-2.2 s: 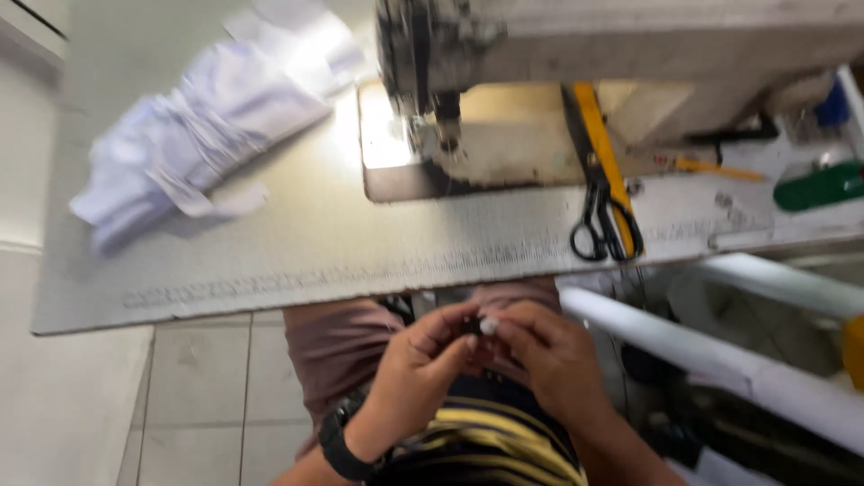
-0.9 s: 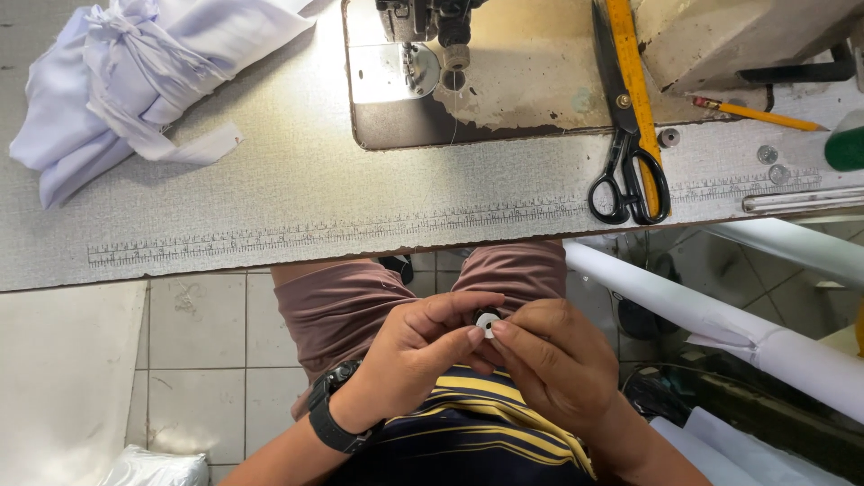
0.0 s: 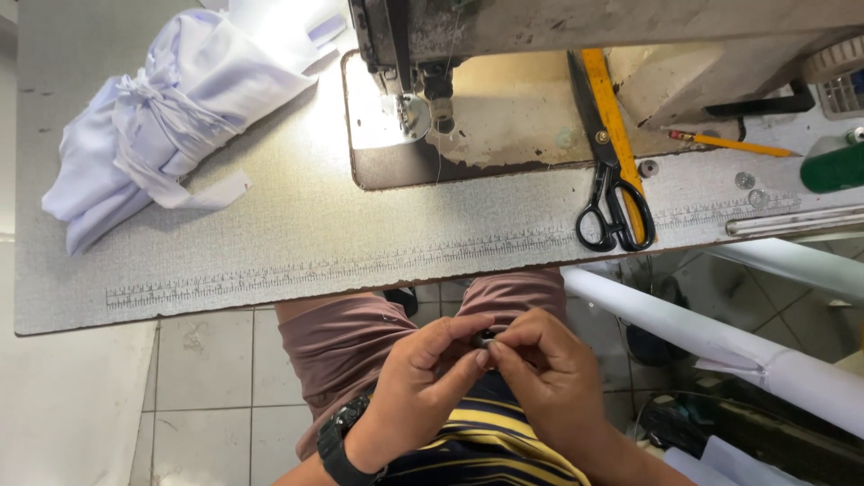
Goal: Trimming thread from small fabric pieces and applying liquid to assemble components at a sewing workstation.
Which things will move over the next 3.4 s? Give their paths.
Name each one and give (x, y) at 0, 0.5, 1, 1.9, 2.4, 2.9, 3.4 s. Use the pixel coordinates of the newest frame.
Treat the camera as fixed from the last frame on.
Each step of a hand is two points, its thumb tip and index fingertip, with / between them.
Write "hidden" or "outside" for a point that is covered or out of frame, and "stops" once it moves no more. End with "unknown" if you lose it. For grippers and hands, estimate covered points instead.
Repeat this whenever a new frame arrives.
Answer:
left hand: (484, 353)/(490, 318) (479, 346)/(494, 319) (480, 346)/(492, 322) (484, 349)/(494, 318) (483, 344)/(493, 313) (466, 340)/(469, 306) (464, 334)/(474, 312)
right hand: (496, 342)/(500, 352) (497, 343)/(500, 331) (498, 344)/(498, 337) (495, 347)/(499, 339) (496, 337)/(494, 335) (482, 345)/(463, 329) (476, 337)/(474, 334)

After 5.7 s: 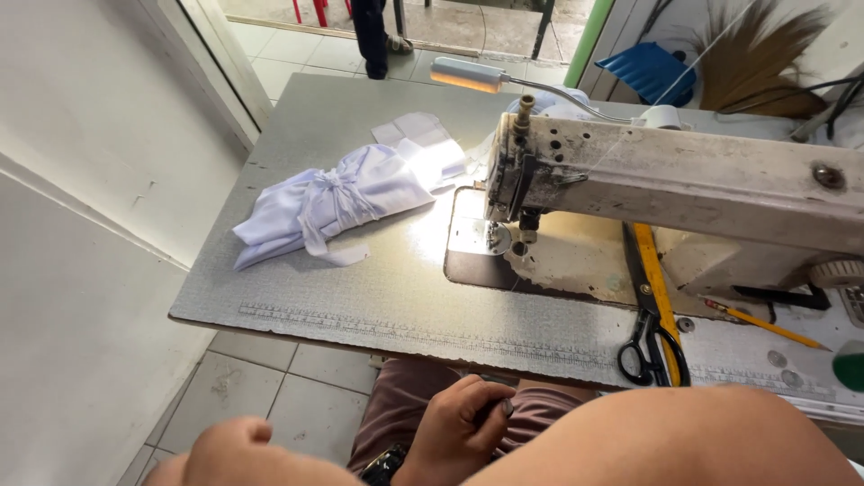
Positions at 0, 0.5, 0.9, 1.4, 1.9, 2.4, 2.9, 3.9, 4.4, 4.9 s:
small black bobbin: (506, 408) hidden hidden hidden (485, 382) (533, 389) (531, 392) (533, 398) stops
small white fabric piece: hidden hidden hidden hidden (492, 384) (530, 389) (525, 391) (528, 400) stops

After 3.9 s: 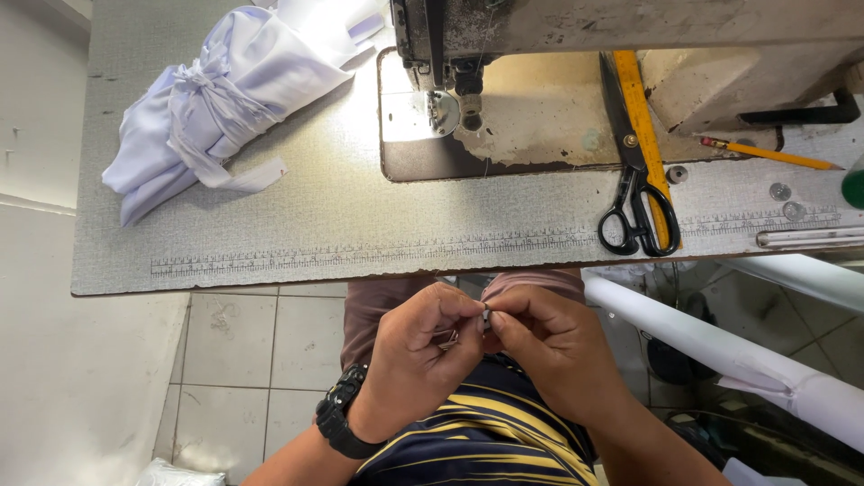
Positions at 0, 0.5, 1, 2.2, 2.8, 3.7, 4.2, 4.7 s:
small black bobbin: (485, 320) (488, 324) (490, 322) (495, 273) (514, 258) (507, 199) stops
small white fabric piece: (485, 316) (488, 318) (487, 315) (501, 270) (519, 256) (544, 238) (506, 258) (492, 272)
metal bobbin case: (444, 337) (450, 340) (450, 343) (463, 300) hidden hidden hidden hidden
left hand: (478, 321)/(476, 315) (483, 327)/(479, 324) (481, 331)/(481, 317) (499, 286)/(499, 258) (517, 272)/(523, 241) (532, 241)/(530, 229) (508, 268)/(507, 270) (493, 277)/(482, 292)
right hand: (498, 320)/(484, 319) (499, 325)/(489, 321) (500, 320)/(490, 316) (511, 271)/(513, 261) (528, 255)/(511, 250) (560, 233)/(566, 223) (521, 266)/(514, 252) (620, 226)/(638, 191)

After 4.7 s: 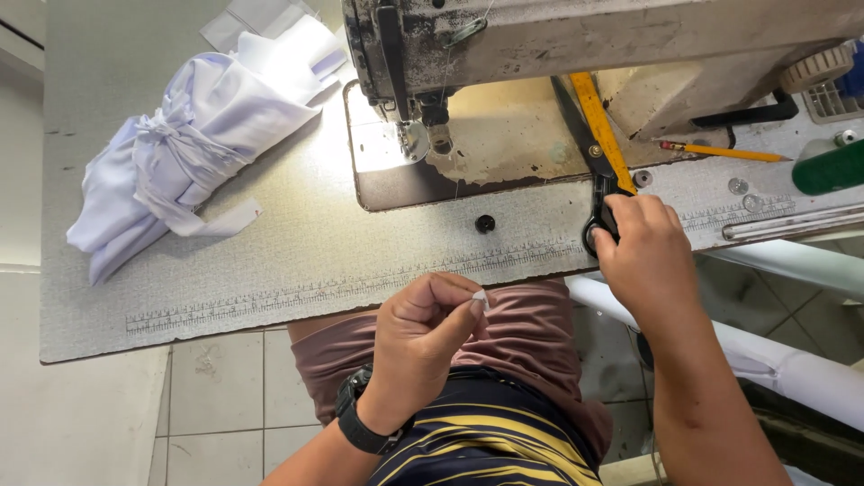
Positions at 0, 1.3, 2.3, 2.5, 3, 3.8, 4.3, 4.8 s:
black tailor scissors: (597, 159) (545, 343) (551, 348) (554, 351) (557, 354) (547, 352) (542, 351) (538, 349)
small white fabric piece: (479, 297) (466, 285) (464, 290) (466, 290) (469, 293) (484, 309) stops
left hand: (480, 302)/(471, 319) (460, 300)/(458, 306) (460, 305)/(443, 311) (463, 306)/(449, 311) (464, 302)/(464, 307) (474, 316)/(482, 319) (475, 308)/(481, 320) (477, 317)/(483, 321)
right hand: (597, 233)/(610, 198) (551, 420)/(574, 334) (562, 427)/(582, 338) (564, 433)/(581, 341) (563, 431)/(579, 348) (548, 440)/(575, 342) (546, 437)/(572, 341) (534, 442)/(565, 338)

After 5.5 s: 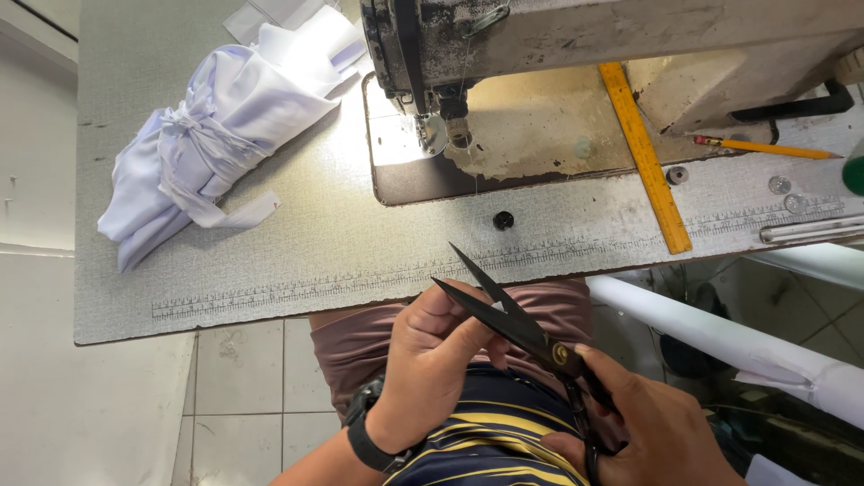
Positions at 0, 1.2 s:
left hand: (494, 313)/(496, 317) (489, 308)/(487, 302)
right hand: (553, 446)/(586, 342) (531, 439)/(570, 347)

